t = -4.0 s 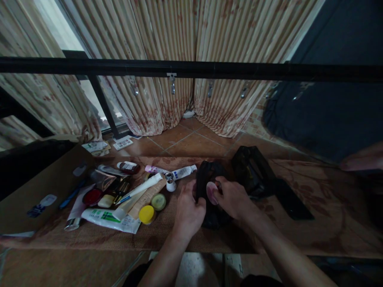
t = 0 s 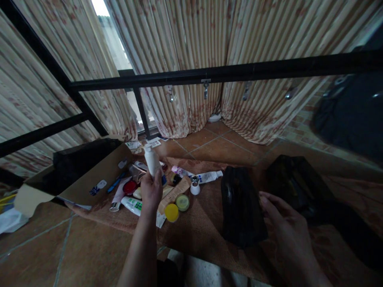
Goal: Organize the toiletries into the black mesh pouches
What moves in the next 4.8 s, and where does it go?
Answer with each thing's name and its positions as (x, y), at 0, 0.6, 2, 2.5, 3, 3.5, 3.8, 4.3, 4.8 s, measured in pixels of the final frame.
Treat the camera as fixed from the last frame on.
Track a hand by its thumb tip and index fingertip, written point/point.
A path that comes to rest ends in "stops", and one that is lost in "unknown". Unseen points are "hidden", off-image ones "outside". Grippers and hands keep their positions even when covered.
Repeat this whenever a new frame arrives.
white tube with blue band: (153, 163) (177, 173) (214, 190) (219, 181) (215, 178) (214, 178) (213, 176) (212, 187) (214, 193)
left hand: (161, 171)/(163, 172) (171, 171)/(186, 170) (194, 176)/(218, 178) (207, 180)/(214, 179) (217, 184)/(209, 172) (210, 180)/(208, 173) (211, 182)/(210, 177) (191, 173)/(217, 176) (191, 174)/(219, 182)
right hand: (261, 199)/(259, 194) (260, 199)/(259, 194) (260, 198)/(257, 195) (258, 197)/(255, 195) (255, 197)/(255, 195) stops

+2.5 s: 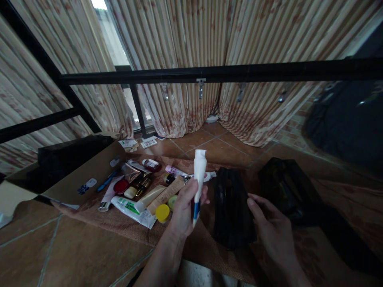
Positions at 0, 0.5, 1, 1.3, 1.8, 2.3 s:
white tube with blue band: (199, 183) (200, 185) (200, 185) (197, 183) (196, 193) (195, 195)
left hand: (198, 181)/(206, 181) (208, 186)/(201, 174) (201, 182)/(200, 174) (202, 183)/(202, 179) (183, 174)/(209, 178) (182, 175)/(211, 183)

